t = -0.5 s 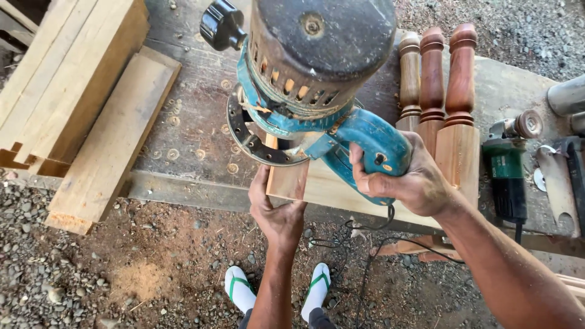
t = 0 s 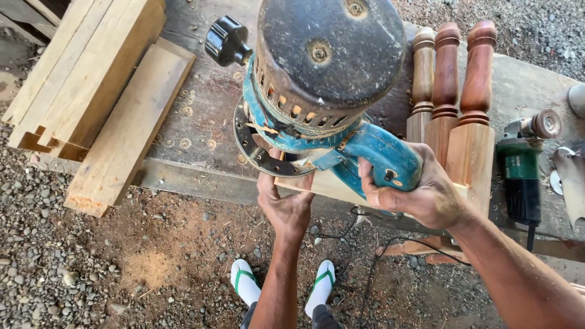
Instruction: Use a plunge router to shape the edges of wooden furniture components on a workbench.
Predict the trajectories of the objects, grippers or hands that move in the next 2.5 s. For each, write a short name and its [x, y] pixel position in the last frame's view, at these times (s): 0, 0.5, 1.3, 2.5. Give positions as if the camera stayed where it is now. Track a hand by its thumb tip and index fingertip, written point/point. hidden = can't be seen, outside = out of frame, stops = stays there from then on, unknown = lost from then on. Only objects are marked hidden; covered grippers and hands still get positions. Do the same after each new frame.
blue plunge router: [315, 96] [312, 107] [306, 116] [381, 124]
turned wooden leg with square end: [292, 174] [275, 162] [275, 166] [300, 96]
left hand: [315, 171]/[277, 149] [312, 173]/[285, 146] [308, 159]/[289, 149] [306, 165]/[285, 143]
right hand: [374, 202]/[363, 179] [367, 212]/[357, 190] [361, 221]/[353, 197] [413, 254]/[400, 207]

